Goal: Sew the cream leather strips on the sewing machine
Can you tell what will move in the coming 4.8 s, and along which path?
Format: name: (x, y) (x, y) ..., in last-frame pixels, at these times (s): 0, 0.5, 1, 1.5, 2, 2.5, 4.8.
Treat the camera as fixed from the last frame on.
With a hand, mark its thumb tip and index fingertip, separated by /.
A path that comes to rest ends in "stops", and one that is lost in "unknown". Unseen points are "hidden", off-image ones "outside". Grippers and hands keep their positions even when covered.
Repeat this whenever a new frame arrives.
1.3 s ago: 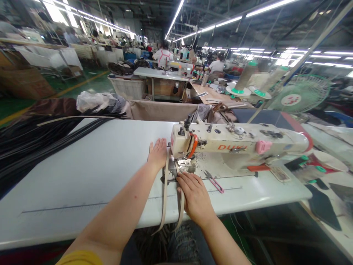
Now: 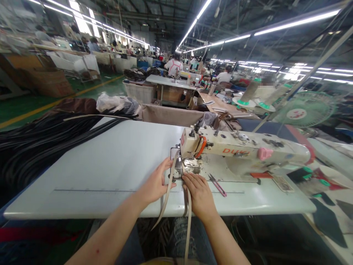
pink thread snips: (218, 186) (210, 184) (207, 186) (181, 194) (184, 189) (225, 177) (227, 177)
bundle of cream leather strips: hidden outside outside outside outside outside (163, 252)
left hand: (174, 183)/(169, 157) (170, 196)/(172, 178) (165, 196)/(169, 191) (169, 193)/(170, 197) (167, 194)/(168, 199) (152, 185)/(152, 168) outside
right hand: (185, 186)/(181, 177) (206, 182)/(205, 175) (208, 187)/(205, 185) (181, 197)/(182, 197) (186, 191)/(186, 192) (223, 172)/(229, 164) (191, 242)/(185, 238)

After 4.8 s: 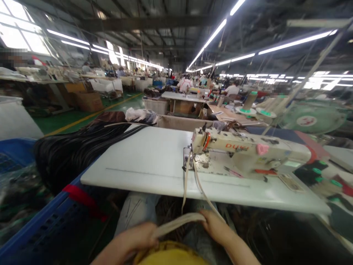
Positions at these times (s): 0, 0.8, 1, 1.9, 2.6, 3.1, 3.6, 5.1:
bundle of cream leather strips: (179, 222) (180, 219) (184, 226) (192, 208) (219, 209) (216, 200) (214, 198) (208, 187)
left hand: (154, 240)/(151, 242) (140, 196)/(139, 199) (153, 194)/(146, 199) (189, 190)/(184, 192) (188, 167)/(189, 164) (194, 169)/(196, 166) stops
right hand: (202, 221)/(197, 219) (237, 251)/(237, 255) outside (192, 224)/(190, 228) (217, 211)/(210, 220) (212, 206)/(206, 208) (209, 202)/(206, 212) (203, 190)/(202, 199)

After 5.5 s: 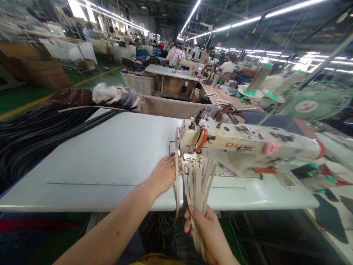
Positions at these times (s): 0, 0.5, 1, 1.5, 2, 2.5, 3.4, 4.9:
long cream leather strip: (176, 149) (176, 150) (178, 153) (178, 156) (175, 148) (165, 149) (161, 142) (161, 142)
bundle of cream leather strips: (198, 202) (199, 197) (198, 193) (197, 194) (198, 197) (198, 206) (198, 209) (198, 216)
left hand: (183, 170)/(183, 161) (179, 168)/(187, 161) (178, 171)/(186, 165) (176, 170)/(187, 163) (175, 168)/(184, 163) (176, 170)/(180, 163) (154, 177)/(160, 167) (99, 222)/(94, 229)
right hand: (189, 203)/(189, 211) (190, 196)/(189, 204) (189, 192)/(188, 199) (189, 191)/(188, 199) (190, 195)/(188, 199) (190, 212)/(185, 215) (191, 216)/(186, 219) (189, 224)/(188, 224)

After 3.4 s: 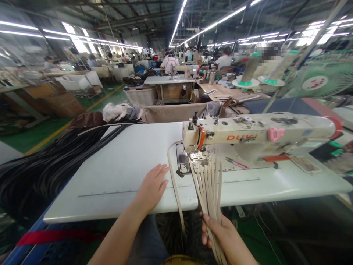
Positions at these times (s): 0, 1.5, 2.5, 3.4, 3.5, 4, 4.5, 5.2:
long cream leather strip: (170, 148) (170, 148) (162, 139) (165, 150) (160, 145) (179, 154) (182, 155) (183, 157)
bundle of cream leather strips: (211, 205) (213, 212) hidden (215, 211) stops
left hand: (165, 180)/(170, 170) (123, 229)/(120, 235) (163, 135)/(166, 137) (163, 155)/(166, 152) (156, 152)/(159, 149) (172, 192)/(178, 190) (187, 170)/(188, 162) (189, 170)/(191, 163)
right hand: (204, 212)/(202, 216) (204, 220)/(204, 221) unknown

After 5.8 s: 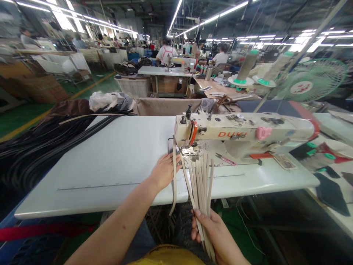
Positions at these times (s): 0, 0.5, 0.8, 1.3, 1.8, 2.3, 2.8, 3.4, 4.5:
long cream leather strip: (174, 152) (174, 153) (174, 154) (174, 156) (174, 157) (174, 158) stops
bundle of cream leather strips: (202, 202) (206, 203) (207, 203) (208, 202) (204, 202) (198, 194) (195, 189) (198, 192) (198, 202)
right hand: (195, 207)/(194, 213) (197, 209)/(195, 211) (197, 206)/(194, 206) (199, 206)/(196, 204) (194, 205)/(195, 205) (189, 197)/(189, 194) (186, 191)/(185, 193) (189, 195)/(188, 198) (191, 212)/(188, 212)

